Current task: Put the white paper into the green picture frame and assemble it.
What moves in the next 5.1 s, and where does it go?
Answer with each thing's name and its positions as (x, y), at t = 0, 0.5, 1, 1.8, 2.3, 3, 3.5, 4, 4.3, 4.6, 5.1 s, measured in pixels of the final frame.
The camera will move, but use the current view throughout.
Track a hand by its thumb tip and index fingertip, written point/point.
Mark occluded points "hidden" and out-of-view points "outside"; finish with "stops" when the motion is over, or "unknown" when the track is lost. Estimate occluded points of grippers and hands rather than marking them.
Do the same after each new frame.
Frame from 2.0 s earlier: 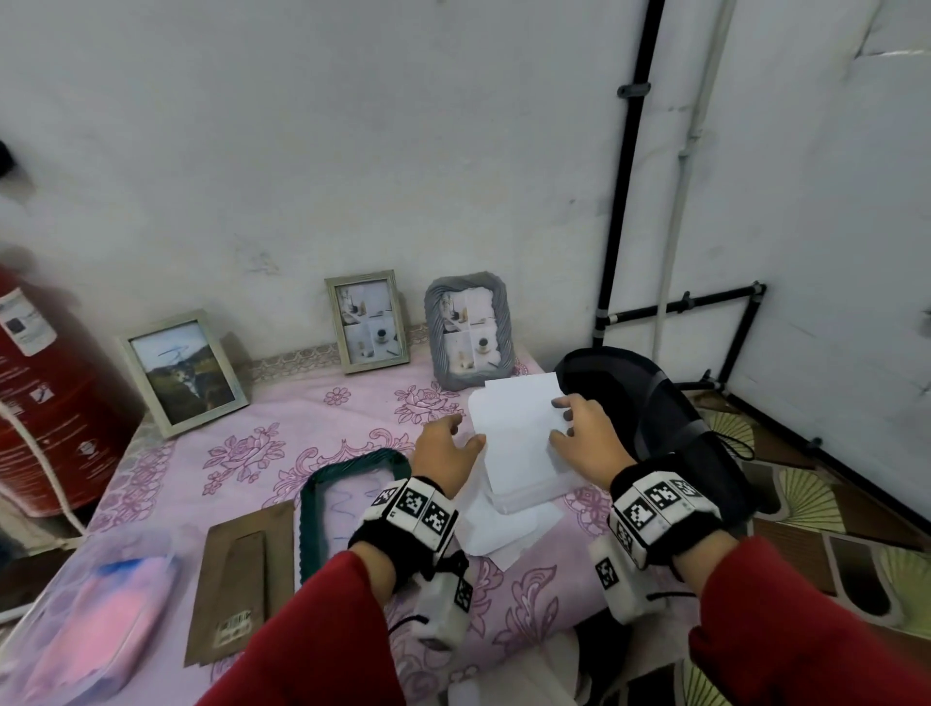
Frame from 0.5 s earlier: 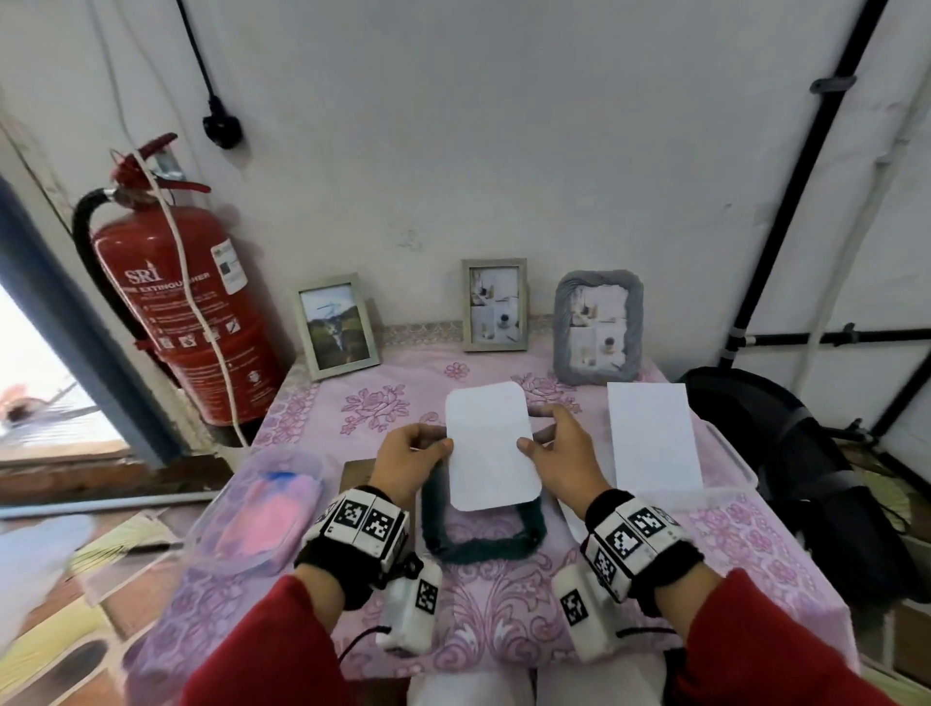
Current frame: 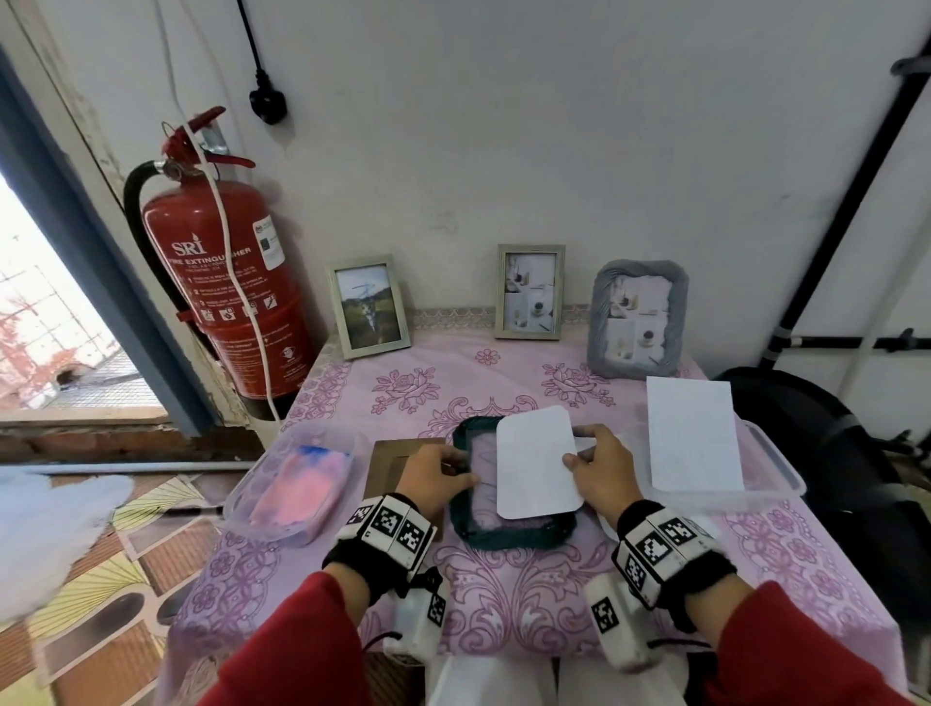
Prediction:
white rounded paper with a cat photo on its front: (537, 463) (520, 476) (510, 480) (513, 481) (516, 477) (513, 467) (517, 489) stops
brown frame backing board: (396, 469) (396, 469) (396, 469) (396, 469) (396, 469) (396, 469) (396, 469) (410, 490) (417, 484) (408, 451) (500, 460)
left hand: (475, 474)/(467, 454) (474, 490)/(468, 453) (469, 472)/(470, 449) (473, 479)/(468, 450) (479, 457)/(465, 437) (478, 460)/(462, 429) (409, 469)/(389, 452) (421, 491)/(384, 478) (417, 476)/(392, 453) (382, 424)/(382, 406) (462, 448)/(455, 432)
right hand: (570, 456)/(573, 434) (551, 462)/(558, 445) (542, 464)/(552, 455) (540, 471)/(547, 459) (542, 461)/(547, 443) (538, 461)/(548, 427) (561, 459)/(563, 435) (568, 488)/(551, 454) stops

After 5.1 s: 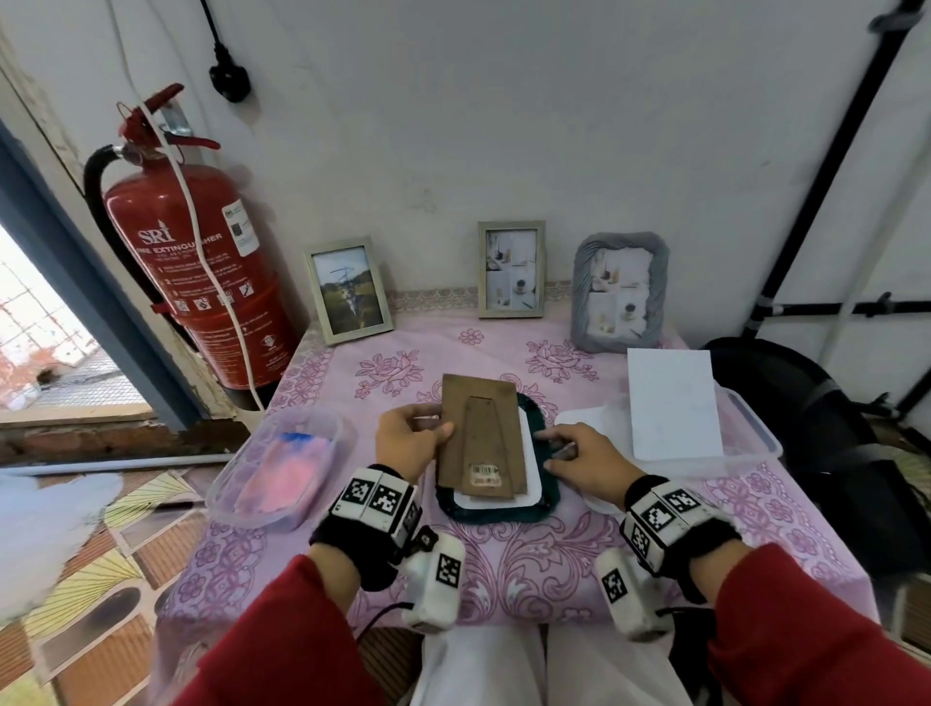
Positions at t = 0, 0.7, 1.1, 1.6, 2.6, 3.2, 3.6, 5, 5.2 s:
brown frame backing board: (480, 437) (495, 447) (495, 453) stops
left hand: (445, 428)/(438, 412) (461, 443)/(448, 431) (462, 453)/(447, 436) (462, 458)/(448, 432) (455, 447)/(441, 430) (468, 450)/(439, 416) (468, 451)/(442, 416) (467, 454)/(455, 410) (468, 453)/(453, 411)
right hand: (547, 463)/(535, 435) (545, 463)/(534, 434) (545, 460)/(535, 433) (528, 467)/(533, 433) (536, 436)/(532, 424) (520, 443)/(533, 407) (521, 441)/(532, 406) (520, 441)/(525, 403) (521, 440)/(525, 403)

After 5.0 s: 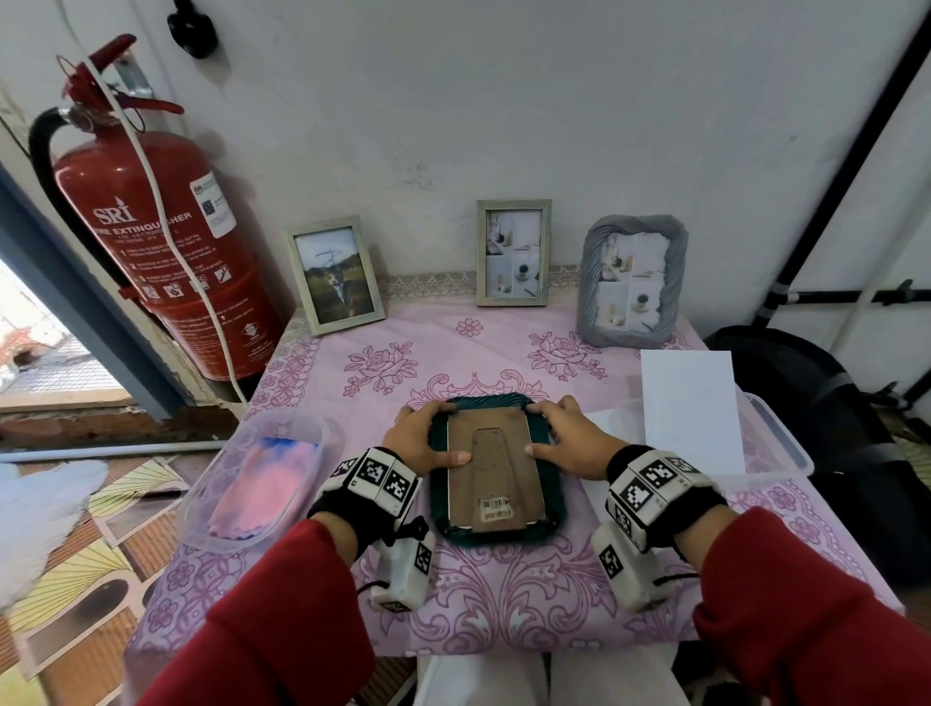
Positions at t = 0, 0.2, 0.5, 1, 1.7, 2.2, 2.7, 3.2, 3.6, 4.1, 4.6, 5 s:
left hand: (465, 461)/(452, 411) (466, 460)/(450, 413) (464, 453)/(450, 406) (420, 485)/(440, 481) (450, 523)/(440, 508) (449, 523)/(443, 512) (453, 530)/(463, 520) (448, 524)/(440, 516) (446, 529)/(447, 520) (444, 523)/(444, 519) (444, 528)/(444, 526) (435, 501)/(423, 488)
right hand: (523, 447)/(528, 404) (524, 447)/(528, 404) (526, 447)/(530, 407) (552, 479)/(547, 482) (546, 521)/(541, 484) (547, 518)/(547, 482) (549, 520)/(550, 488) (550, 522)/(546, 494) (551, 521)/(548, 493) (547, 520)/(541, 488) (546, 523)/(534, 486) (524, 504)/(526, 488)

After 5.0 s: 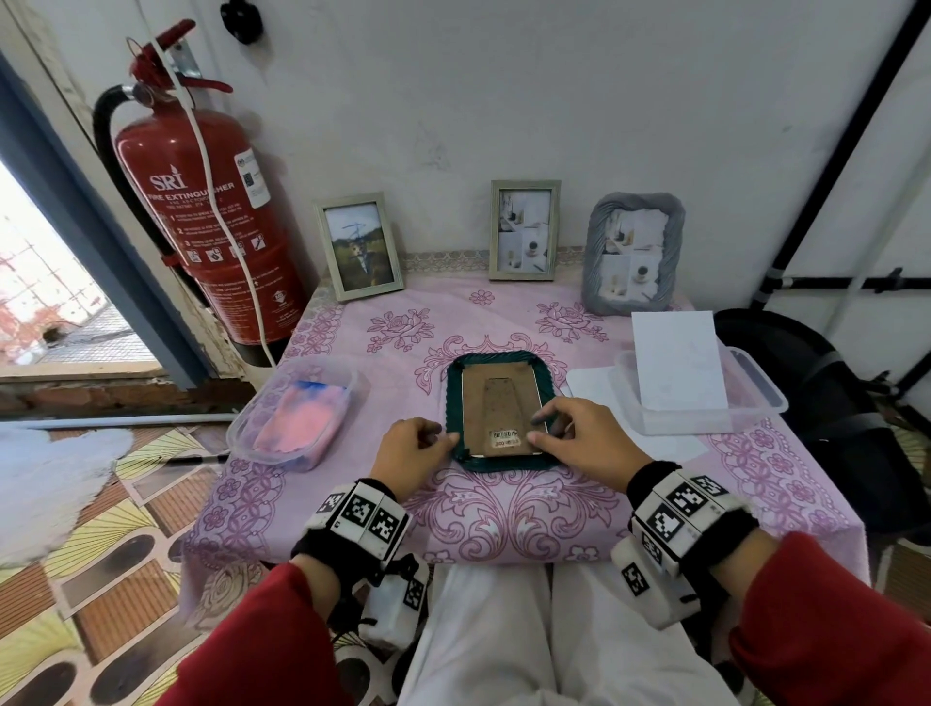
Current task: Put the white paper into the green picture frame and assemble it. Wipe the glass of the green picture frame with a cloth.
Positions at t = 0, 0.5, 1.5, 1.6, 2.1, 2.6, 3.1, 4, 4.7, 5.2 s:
white rounded paper with a cat photo on its front: hidden hidden (524, 268) (522, 274) (494, 326) (490, 379) (491, 397) (473, 356) stops
green picture frame: (503, 410) (519, 374) (514, 308) (511, 313) (492, 353) (488, 401) (491, 417) stops
brown frame backing board: (502, 409) (519, 376) hidden hidden hidden hidden hidden hidden hidden hidden
pink and blue cloth: (300, 418) (300, 418) (300, 418) (300, 418) (300, 418) (300, 418) (300, 418) (319, 412) (336, 321) (483, 382)
left hand: (452, 433)/(440, 426) (479, 419)/(466, 390) (480, 339)/(459, 299) (474, 336)/(450, 296) (451, 360)/(436, 326) (456, 404)/(437, 372) (459, 421)/(436, 396) (320, 433)/(321, 400) (337, 337)/(333, 315) (480, 382)/(475, 364)
right hand: (531, 434)/(533, 423) (527, 409)/(515, 375) (563, 295)/(567, 272) (564, 297)/(568, 274) (529, 359)/(545, 324) (522, 409)/(535, 374) (524, 427)/(531, 398) (521, 428)/(533, 373) stops

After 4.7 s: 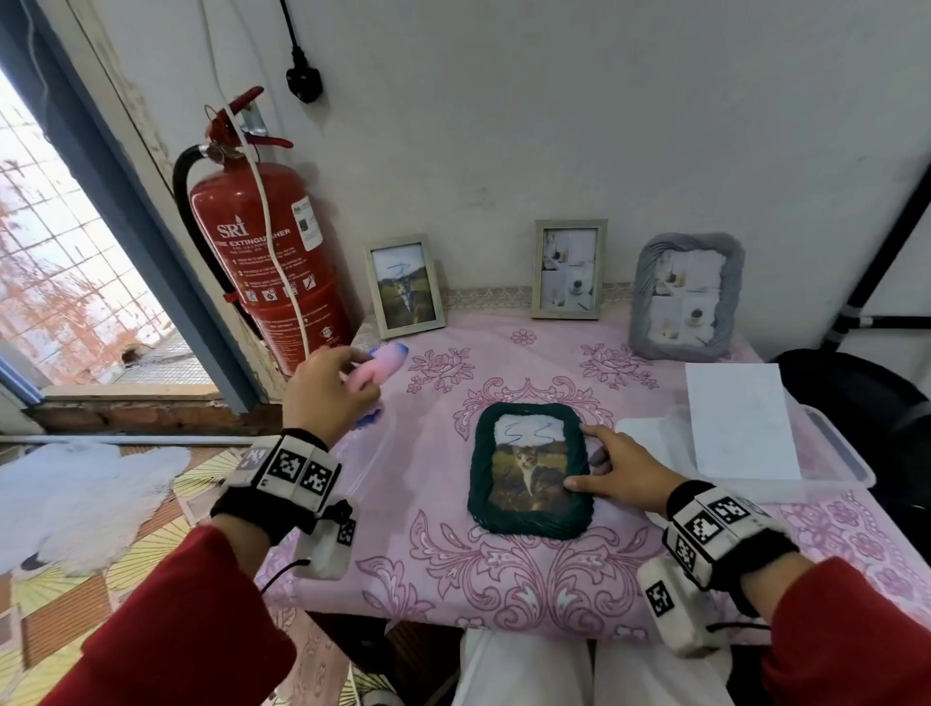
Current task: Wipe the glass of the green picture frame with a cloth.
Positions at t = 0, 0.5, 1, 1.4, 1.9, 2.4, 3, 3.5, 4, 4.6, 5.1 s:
pink and blue cloth: (377, 370) (524, 433) (526, 456) (513, 453) (513, 482) (513, 425) (547, 466) (513, 434) (557, 458) (502, 471) (546, 432)
left hand: (378, 384)/(374, 361) (519, 433)/(515, 413) (504, 464)/(494, 400) (486, 503)/(490, 417) stops
right hand: (562, 482)/(578, 422) (565, 480)/(579, 423) (569, 438)/(575, 409) (514, 466)/(512, 431) (528, 497)/(506, 480) (532, 428)/(519, 417) (571, 472)/(552, 460) (533, 442)/(518, 428) (579, 459)/(563, 455) (517, 484)/(499, 461) (567, 435)/(557, 430)

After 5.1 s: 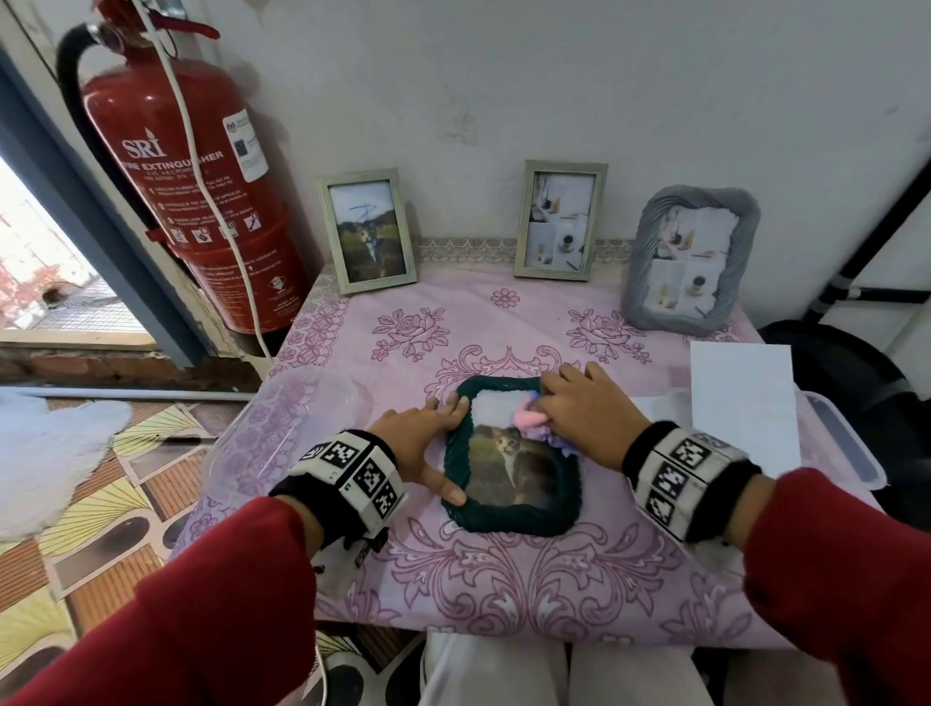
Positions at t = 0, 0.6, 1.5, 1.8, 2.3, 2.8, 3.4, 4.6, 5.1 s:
pink and blue cloth: (532, 419) (501, 500) (485, 476) (541, 465) (490, 426) (498, 469) (517, 455) (498, 438) (504, 437)
right hand: (554, 419)/(541, 411) (526, 513)/(495, 487) (509, 498)/(483, 467) (575, 500)/(564, 485) (500, 445)/(490, 415) (507, 454)/(489, 441) (524, 444)/(555, 448) (527, 429)/(512, 401) (547, 406)/(537, 368)

